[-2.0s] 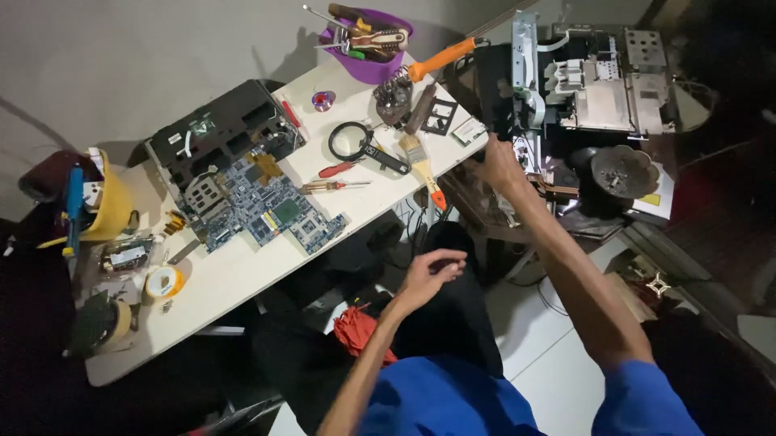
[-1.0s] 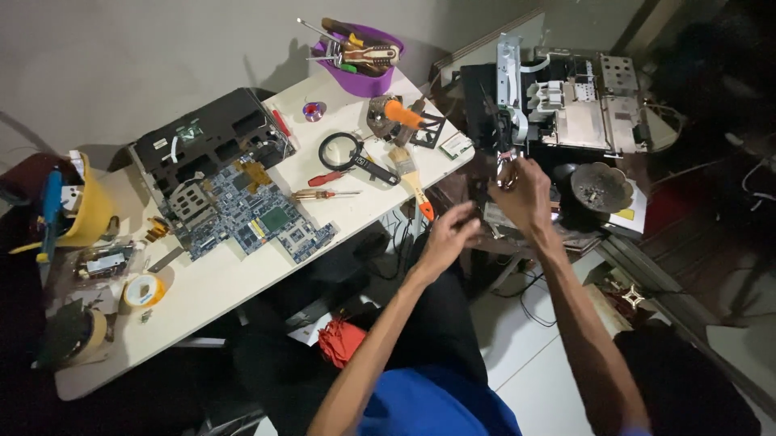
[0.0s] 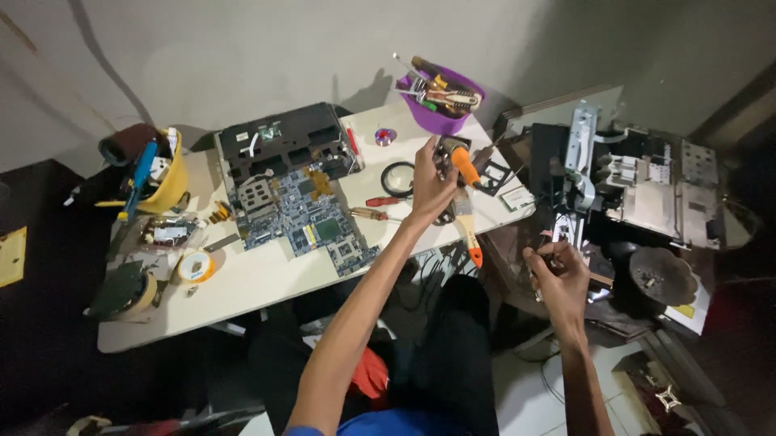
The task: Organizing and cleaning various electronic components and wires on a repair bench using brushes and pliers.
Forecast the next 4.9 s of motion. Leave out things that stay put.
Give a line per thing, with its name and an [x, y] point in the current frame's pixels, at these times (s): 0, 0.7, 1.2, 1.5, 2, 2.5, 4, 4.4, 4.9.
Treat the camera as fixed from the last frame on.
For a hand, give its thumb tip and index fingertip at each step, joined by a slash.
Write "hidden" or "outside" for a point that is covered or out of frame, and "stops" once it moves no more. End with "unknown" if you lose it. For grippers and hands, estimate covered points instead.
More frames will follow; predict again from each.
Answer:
orange soldering iron: [462, 163] [421, 160] stops
black power cord bundle: [543, 260] [504, 269] [507, 273] [491, 270] [476, 271] [485, 268] [499, 273] [513, 264] [530, 248]
thin pink wire tie: hidden hidden [501, 270] [491, 266] [479, 264] [479, 268] hidden hidden [531, 269]
left hand: [461, 166]/[436, 133] [516, 266]/[504, 253] [499, 269]/[501, 255] [485, 264]/[494, 258] [476, 249]/[485, 265] [475, 258]/[483, 269] [499, 269]/[498, 264] [516, 266]/[516, 264] [543, 254]/[533, 253]
right hand: [526, 249]/[538, 252] [491, 289]/[508, 283] [525, 280]/[527, 266] [507, 274]/[504, 261] [489, 273]/[489, 263] [520, 271]/[532, 270] [495, 288]/[498, 283] [510, 291]/[512, 285] [539, 286]/[537, 279]

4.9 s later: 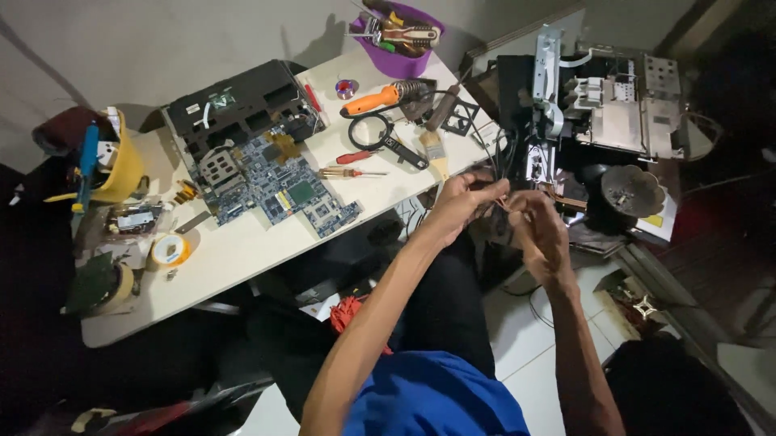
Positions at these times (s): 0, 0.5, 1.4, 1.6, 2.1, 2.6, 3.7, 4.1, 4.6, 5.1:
black power cord bundle: [500, 179] [498, 175] [507, 168] [502, 162] [494, 169] [492, 166] [495, 167] [501, 170] stops
thin pink wire tie: [504, 201] [504, 200] [511, 192] [508, 185] [499, 194] [497, 198] [505, 196] [512, 191] [513, 183] [513, 176]
left hand: [512, 181]/[503, 183] [510, 177]/[496, 175] [524, 173]/[500, 168] [523, 172]/[499, 167] [520, 178]/[502, 174] [520, 180]/[503, 173] [519, 173]/[501, 165] [521, 166]/[504, 161] [525, 164]/[508, 160] [516, 161]/[506, 160]
right hand: [512, 215]/[510, 209] [489, 214]/[510, 203] [515, 200]/[523, 203] [506, 196]/[506, 195] [504, 201]/[508, 202] [502, 220]/[508, 216] [497, 228]/[513, 217] [522, 232]/[529, 224] [547, 226]/[554, 224] [546, 208]/[549, 209]

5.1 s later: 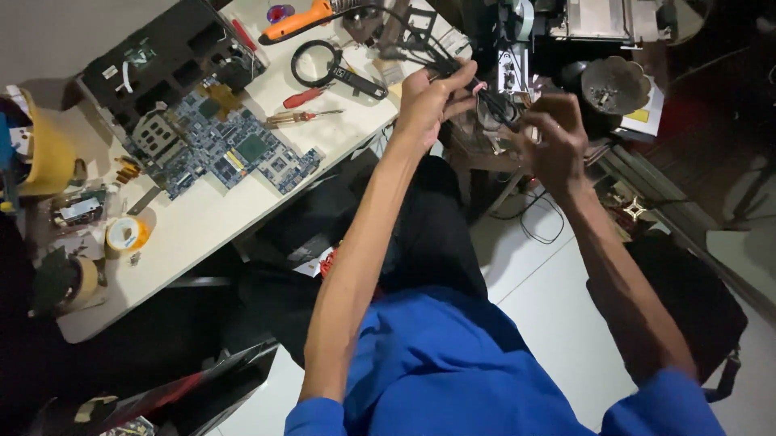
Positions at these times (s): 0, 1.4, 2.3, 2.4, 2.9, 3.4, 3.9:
black power cord bundle: [468, 80] [439, 83] [418, 81] [417, 85] [418, 104] [410, 101] [412, 106]
thin pink wire tie: [481, 88] [464, 103] [438, 137] [436, 103] [433, 120] [421, 118] [427, 130]
left hand: [477, 67]/[467, 69] [463, 77]/[444, 82] [442, 56]/[423, 72] [429, 65]/[413, 71] [433, 95]/[427, 79] [424, 95]/[418, 79] [433, 106]/[422, 97]
right hand: [520, 119]/[523, 119] [478, 103]/[484, 98] [435, 174]/[443, 173] [447, 165]/[461, 168] [450, 126]/[439, 119] [433, 125]/[424, 112] [435, 141]/[438, 128]

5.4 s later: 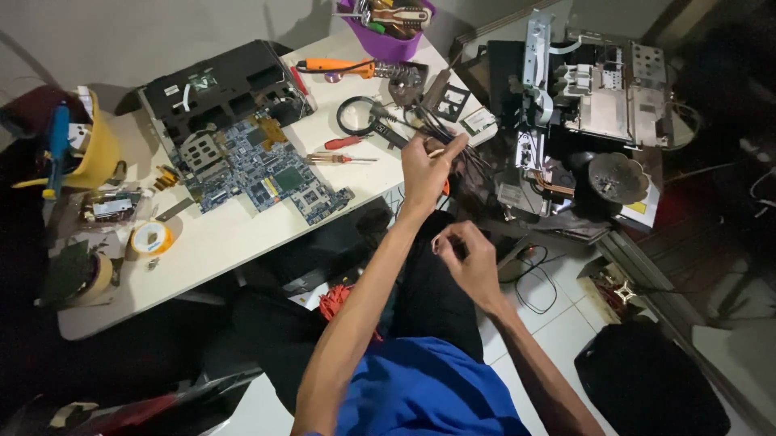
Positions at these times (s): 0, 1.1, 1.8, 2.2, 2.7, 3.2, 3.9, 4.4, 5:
black power cord bundle: [451, 145] [494, 157] [582, 119] [580, 121] [571, 140] [600, 142] hidden hidden hidden
left hand: [463, 137]/[450, 135] [441, 173]/[433, 159] [425, 89]/[391, 69] [415, 98]/[393, 69] [416, 108]/[395, 70] [403, 107]/[401, 73] [405, 104]/[401, 60] [395, 109]/[376, 60] [397, 100]/[381, 49]
right hand: [440, 240]/[441, 239] [490, 135]/[489, 124] [568, 111]/[567, 105] [568, 122]/[567, 111] [563, 157]/[557, 140] [583, 153]/[582, 145] unknown

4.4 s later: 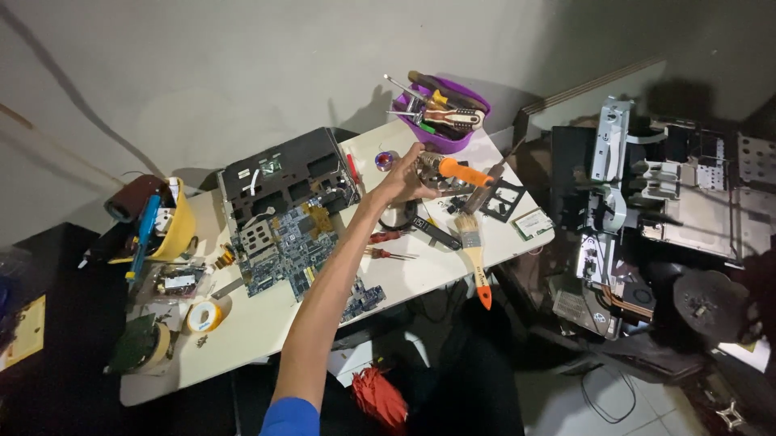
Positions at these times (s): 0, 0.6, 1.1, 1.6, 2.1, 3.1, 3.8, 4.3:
orange soldering iron: [462, 173] [462, 173] [462, 173] [462, 173] [390, 209] [371, 268] outside outside
black power cord bundle: hidden hidden [715, 296] [602, 370] [563, 374] [515, 395] hidden hidden
left hand: [438, 198]/[423, 148] [437, 196]/[427, 143] [430, 197]/[431, 141] [395, 168]/[401, 153] [419, 191]/[424, 199] [391, 229]/[394, 238] [382, 369]/[396, 348] [429, 369]/[440, 361]

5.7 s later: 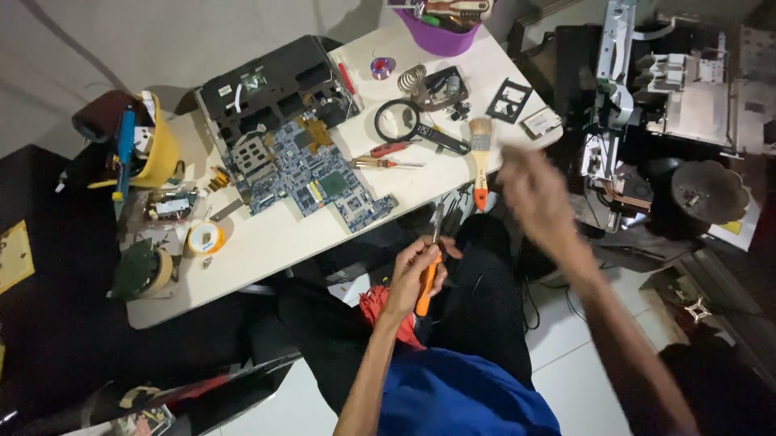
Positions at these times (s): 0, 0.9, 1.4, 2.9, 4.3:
orange soldering iron: [428, 280] [419, 292] [409, 286] stops
metal file with brown handle: hidden [450, 227] [439, 219] [434, 221] [443, 225]
left hand: [435, 248]/[448, 245] [433, 238]/[436, 212] [423, 229]/[428, 206] stops
right hand: [512, 171]/[500, 149] [471, 265]/[456, 236] [459, 261]/[444, 230] [457, 261]/[446, 233] [463, 263]/[454, 237]

